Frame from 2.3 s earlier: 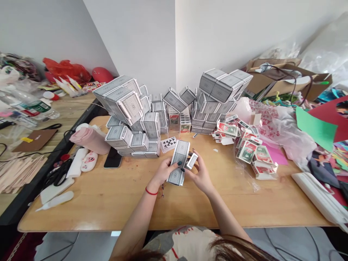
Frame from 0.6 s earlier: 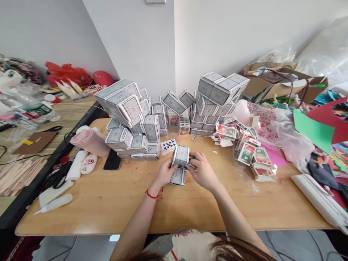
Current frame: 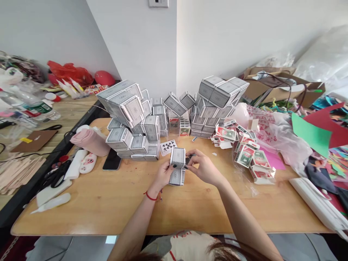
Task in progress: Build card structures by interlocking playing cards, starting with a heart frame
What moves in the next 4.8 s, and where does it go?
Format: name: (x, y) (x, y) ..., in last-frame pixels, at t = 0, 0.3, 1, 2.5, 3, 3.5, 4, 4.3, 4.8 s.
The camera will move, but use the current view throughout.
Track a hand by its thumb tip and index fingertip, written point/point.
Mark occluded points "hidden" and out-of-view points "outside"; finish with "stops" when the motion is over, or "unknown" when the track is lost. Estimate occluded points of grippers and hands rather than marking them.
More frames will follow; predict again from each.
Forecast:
left hand: (175, 165)/(178, 163) (177, 164)/(179, 159) (173, 159)/(172, 157) (172, 159)/(173, 158) (174, 160)/(173, 160) (176, 159)/(174, 156) (178, 160)/(176, 156) (176, 161)/(174, 157) (173, 161)/(172, 158)
right hand: (188, 166)/(191, 171) (186, 166)/(186, 167) (184, 164)/(186, 160) (184, 164)/(181, 165) (184, 164)/(183, 169) (182, 165)/(188, 173) (181, 167)/(185, 175) (181, 178)/(182, 180) (184, 172)/(188, 181)

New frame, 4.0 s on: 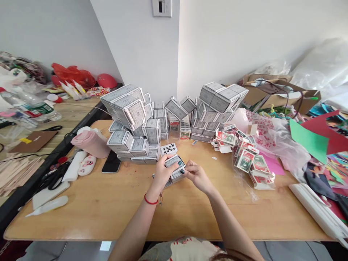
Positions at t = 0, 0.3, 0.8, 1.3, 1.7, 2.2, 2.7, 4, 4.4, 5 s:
interlocked playing-card box module: (175, 169) (175, 170) (172, 171) (174, 176) (175, 178) (178, 173) (184, 167) (178, 162) stops
left hand: (179, 163)/(176, 159) (177, 164)/(175, 160) (174, 164)/(173, 161) (178, 172)/(177, 168) (178, 173)/(177, 172) (175, 166)/(174, 169) (173, 166)/(177, 170) (172, 163)/(173, 161) stops
right hand: (182, 171)/(186, 179) (182, 181)/(182, 183) (185, 176)/(189, 185) (186, 187)/(183, 186) (183, 193)/(182, 189) (185, 185)/(187, 180) (191, 183)/(195, 171) (184, 170)/(186, 159) (186, 168)/(185, 159) (189, 167)/(186, 158)

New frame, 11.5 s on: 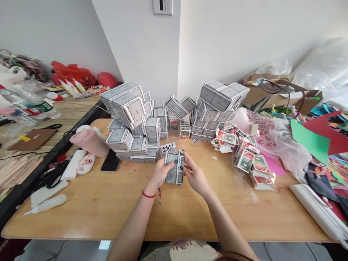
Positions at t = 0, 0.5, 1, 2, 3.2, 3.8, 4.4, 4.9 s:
interlocked playing-card box module: (174, 166) (175, 167) (179, 166) (182, 166) (175, 163) stops
right hand: (184, 169)/(184, 152) (184, 164)/(182, 153) (188, 162)/(186, 154) (192, 162)/(189, 158) (185, 169)/(185, 155) stops

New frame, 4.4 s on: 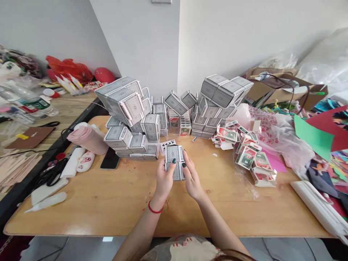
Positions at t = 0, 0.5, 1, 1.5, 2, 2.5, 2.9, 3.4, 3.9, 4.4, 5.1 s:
interlocked playing-card box module: (175, 162) (174, 163) (176, 162) (176, 163) (181, 172) (177, 167) (175, 165) (183, 167) (179, 167) (181, 169) (181, 169)
left hand: (175, 162)/(173, 156) (174, 163)/(172, 157) (177, 162)/(175, 155) (178, 164)/(176, 157) (176, 174)/(179, 169) (181, 170)/(169, 150) (169, 163)/(159, 152) (169, 175)/(164, 156) (179, 156)/(178, 155) (181, 156)/(181, 156) (176, 155)/(178, 157)
right hand: (185, 167)/(186, 152) (184, 167)/(184, 153) (186, 166)/(186, 152) (182, 169)/(186, 153) (196, 163)/(195, 149) (184, 171)/(184, 158) (203, 182)/(201, 177) (198, 167)/(199, 155) (187, 169)/(191, 153) (190, 161)/(191, 152) (190, 161)/(189, 153)

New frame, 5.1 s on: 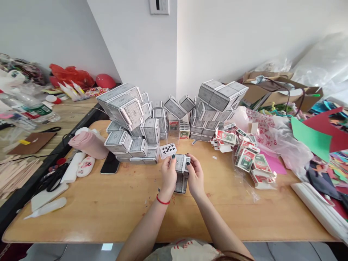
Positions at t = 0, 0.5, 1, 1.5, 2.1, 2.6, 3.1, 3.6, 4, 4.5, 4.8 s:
right hand: (189, 164)/(188, 156) (188, 162)/(188, 157) (190, 162)/(190, 158) (191, 162)/(190, 157) (190, 161)/(191, 158) (190, 159)/(191, 159) (191, 156)/(191, 159) (193, 160)/(190, 156) (191, 172)/(192, 154) (189, 173)/(191, 154) (188, 172)/(190, 154)

